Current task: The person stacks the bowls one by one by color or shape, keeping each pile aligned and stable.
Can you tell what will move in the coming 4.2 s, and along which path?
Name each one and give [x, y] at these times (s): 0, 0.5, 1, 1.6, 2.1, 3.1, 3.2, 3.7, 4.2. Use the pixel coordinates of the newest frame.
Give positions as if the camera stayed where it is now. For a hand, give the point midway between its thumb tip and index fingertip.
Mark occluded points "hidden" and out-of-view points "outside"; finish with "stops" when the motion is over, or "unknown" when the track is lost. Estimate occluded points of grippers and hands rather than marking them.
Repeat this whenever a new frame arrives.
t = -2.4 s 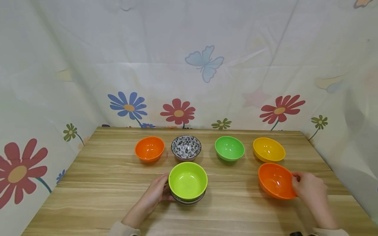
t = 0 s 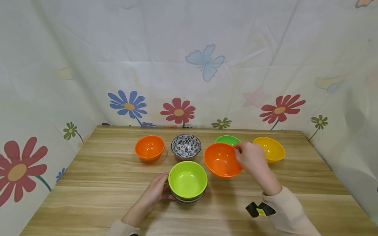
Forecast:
orange plastic bowl: [223, 161] [211, 158] [202, 161] [192, 169] [189, 176] [188, 178] stops
right hand: [236, 148] [225, 145] [216, 146] [205, 153] [201, 158] [200, 159] stops

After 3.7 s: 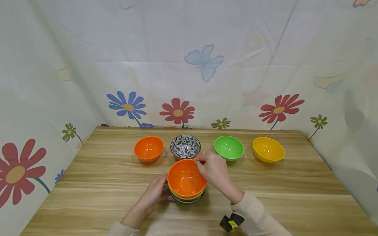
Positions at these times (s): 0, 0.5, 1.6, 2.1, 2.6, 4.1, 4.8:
left hand: [177, 171] [177, 171] [177, 171] [177, 171] [177, 170] [177, 171] [160, 168]
right hand: [198, 160] [198, 160] [201, 156] [206, 157] [208, 160] [205, 169] [205, 169]

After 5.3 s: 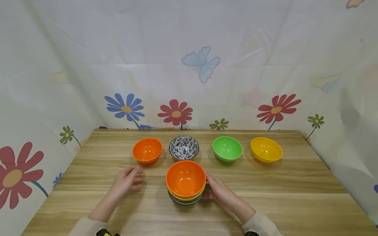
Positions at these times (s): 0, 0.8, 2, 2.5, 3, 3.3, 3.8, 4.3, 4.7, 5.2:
left hand: [145, 166] [137, 154] [141, 150] [141, 151] [140, 151] [139, 150] [138, 150] [138, 150] [140, 149] [143, 147]

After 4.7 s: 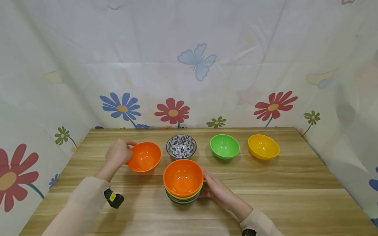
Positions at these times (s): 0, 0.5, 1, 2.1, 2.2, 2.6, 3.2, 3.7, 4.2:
orange plastic bowl: [144, 157] [146, 158] [150, 158] [169, 162] [171, 163] [179, 167] [183, 174] stops
left hand: [137, 149] [140, 147] [144, 145] [166, 146] [168, 147] [175, 150] [179, 157] stops

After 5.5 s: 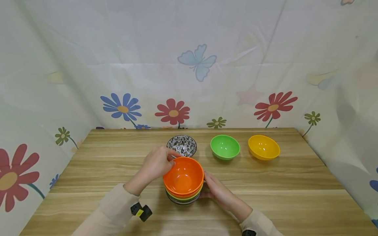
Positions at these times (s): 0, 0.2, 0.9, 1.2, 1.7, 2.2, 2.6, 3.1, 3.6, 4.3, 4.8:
left hand: [180, 159] [180, 159] [181, 154] [180, 152] [173, 145] [169, 145] [168, 143] [170, 142] [172, 143] [175, 145] [175, 147]

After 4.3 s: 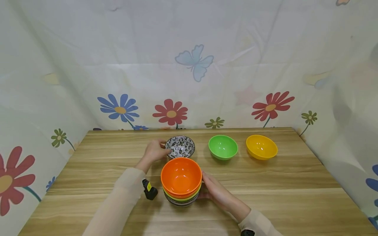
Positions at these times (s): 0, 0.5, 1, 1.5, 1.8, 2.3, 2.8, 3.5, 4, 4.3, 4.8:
black-and-white patterned ceramic bowl: [180, 147] [180, 147] [180, 148] [180, 148] [178, 148] [172, 148] [166, 147] [161, 146] [160, 144] [162, 143] [168, 145]
left hand: [173, 145] [173, 147] [173, 147] [172, 147] [171, 147] [164, 146] [158, 142] [154, 137] [155, 133] [157, 132] [164, 132]

